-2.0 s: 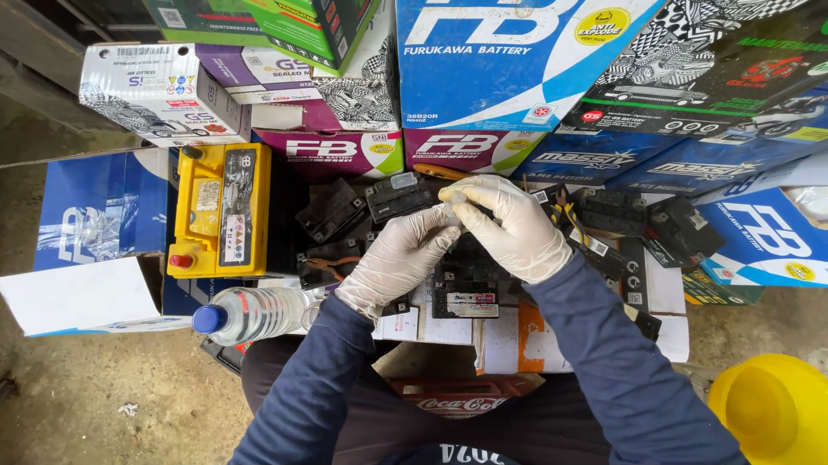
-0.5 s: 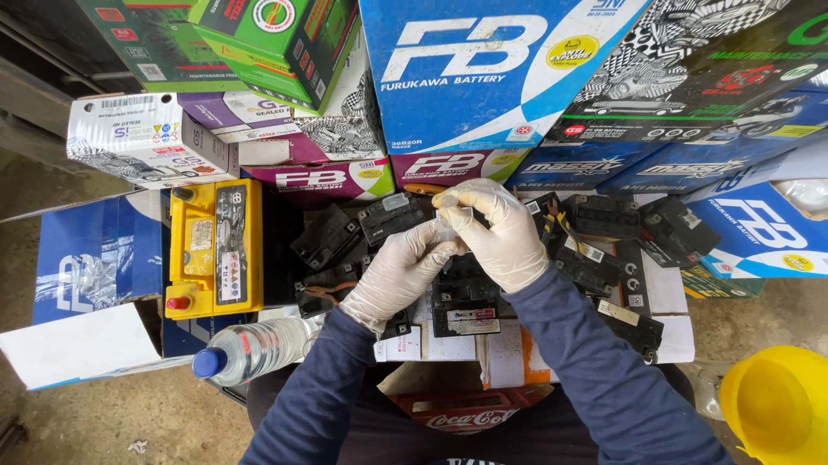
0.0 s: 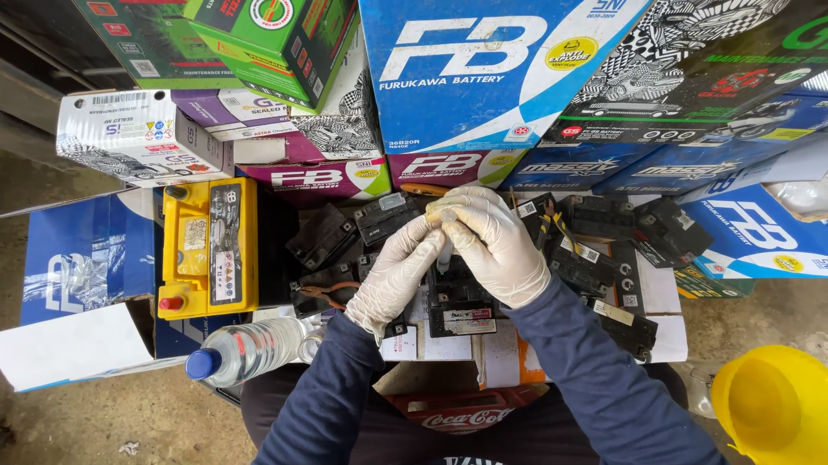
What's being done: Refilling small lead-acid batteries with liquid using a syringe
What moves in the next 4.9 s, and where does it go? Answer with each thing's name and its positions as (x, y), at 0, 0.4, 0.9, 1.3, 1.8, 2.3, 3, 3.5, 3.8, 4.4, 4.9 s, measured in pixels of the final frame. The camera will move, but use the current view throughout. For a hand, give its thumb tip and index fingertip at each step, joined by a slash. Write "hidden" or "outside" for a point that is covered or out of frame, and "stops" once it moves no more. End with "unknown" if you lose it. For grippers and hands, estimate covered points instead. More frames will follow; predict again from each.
clear plastic syringe with needle: (442, 245) (446, 242) (448, 222) (452, 231) (475, 373) outside (336, 443) (347, 443) (342, 442) (338, 431) (339, 410)
left hand: (443, 233)/(456, 214) (452, 235)/(460, 230) (456, 239)/(463, 238) (459, 244)/(464, 238) (454, 354)/(466, 332) (373, 459)/(377, 434) (316, 418)/(319, 390) (315, 394)/(331, 387) (312, 393)/(330, 393) (313, 392)/(332, 395) (317, 389)/(335, 382)
right hand: (438, 221)/(435, 208) (438, 216)/(435, 209) (441, 184)/(440, 181) (451, 209)/(450, 196) outside/(482, 323) outside/(361, 419) outside/(344, 407) outside/(336, 403) outside/(336, 402) outside/(334, 403) (350, 441)/(344, 397)

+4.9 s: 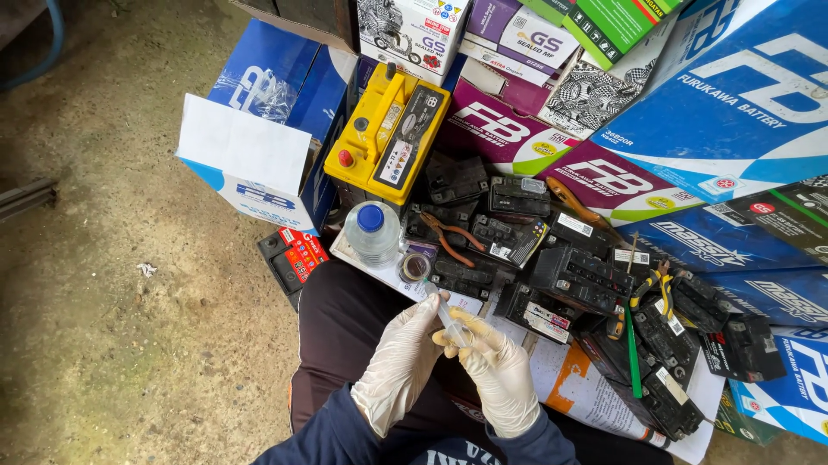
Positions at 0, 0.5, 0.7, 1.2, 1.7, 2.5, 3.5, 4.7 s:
clear plastic syringe with needle: (449, 323) (450, 316) (479, 316) (676, 280) (667, 253) (669, 256) (663, 259) (648, 293)
left hand: (437, 295)/(451, 298) (437, 297)/(452, 295) (465, 298)/(478, 297) (554, 322)/(563, 321) (531, 310)/(536, 310) (533, 306)/(539, 306) (559, 283)/(559, 268) (574, 297)/(575, 291)
right hand: (463, 350)/(451, 316) (451, 334)/(451, 313) (477, 337)/(491, 302) (716, 293)/(712, 268) (699, 252)/(689, 232) (701, 258)/(694, 239) (701, 262)/(693, 241) (696, 299)/(694, 278)

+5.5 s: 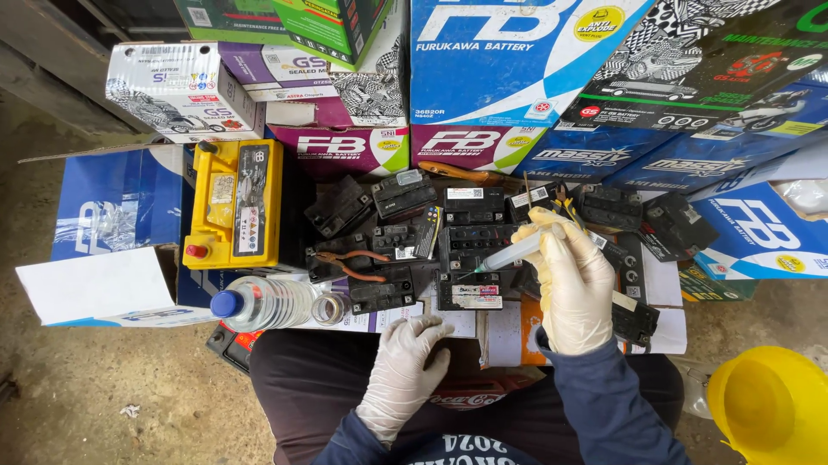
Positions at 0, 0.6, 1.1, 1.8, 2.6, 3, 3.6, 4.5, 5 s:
clear plastic syringe with needle: (515, 252) (497, 214) (495, 214) (469, 201) (464, 200) (463, 198) (465, 210) stops
left hand: (446, 350)/(450, 334) (452, 312)/(435, 274) (459, 275)/(445, 237) (475, 217)/(482, 201) (475, 210)/(483, 208) (475, 207)/(481, 208) (460, 194)/(473, 195) (464, 186)/(474, 169) (468, 195)/(478, 182)
right hand: (552, 235)/(538, 218) (517, 197)/(506, 179) (511, 198)/(500, 181) (463, 198)/(462, 186) (468, 185)/(468, 175) (464, 182)/(467, 173) (458, 192)/(458, 178) (460, 181)/(464, 170) (465, 181)/(463, 171)

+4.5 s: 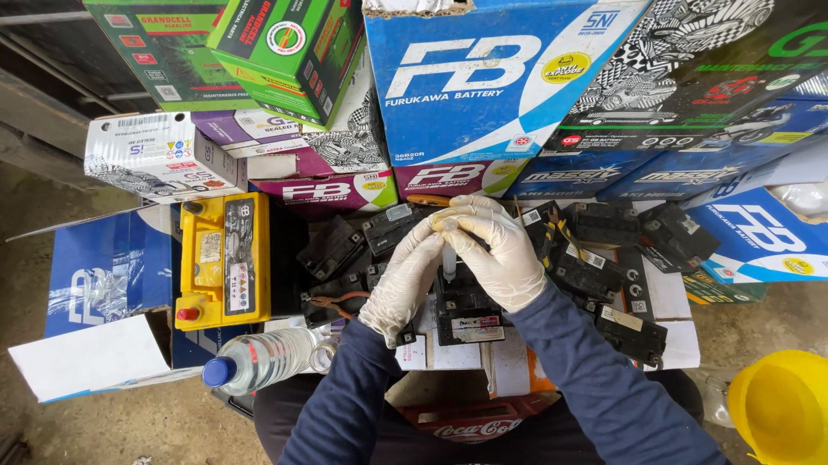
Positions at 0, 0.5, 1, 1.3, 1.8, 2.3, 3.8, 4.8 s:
clear plastic syringe with needle: (449, 253) (451, 256) (454, 240) (457, 239) (459, 234) (486, 252) (354, 451) (357, 436)
left hand: (446, 231)/(454, 213) (451, 239)/(460, 225) (443, 245)/(452, 240) (440, 245)/(451, 245) (451, 240)/(466, 244) (478, 266)/(494, 260) (321, 409)/(348, 388) (326, 410)/(347, 396)
right hand: (440, 230)/(443, 218) (444, 231)/(441, 221) (451, 209)/(448, 202) (452, 197)/(452, 192) (453, 194)/(456, 183) (506, 259)/(506, 214) outside/(336, 424) outside/(349, 411)

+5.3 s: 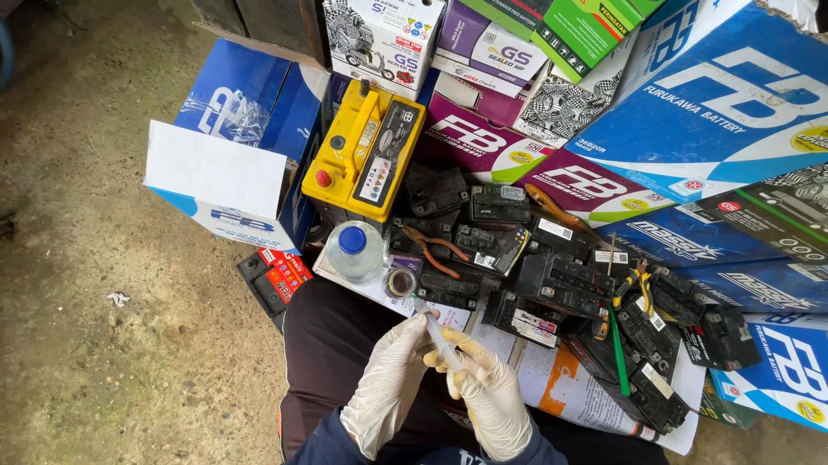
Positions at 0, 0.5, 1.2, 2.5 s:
clear plastic syringe with needle: (445, 347) (447, 334) (589, 337) (659, 264)
left hand: (422, 318)/(439, 320) (434, 324)/(444, 328) (532, 349)/(537, 338) (581, 302)/(583, 232)
right hand: (461, 371)/(442, 330) (464, 355)/(456, 336) (630, 365)/(626, 328) (710, 263)/(687, 238)

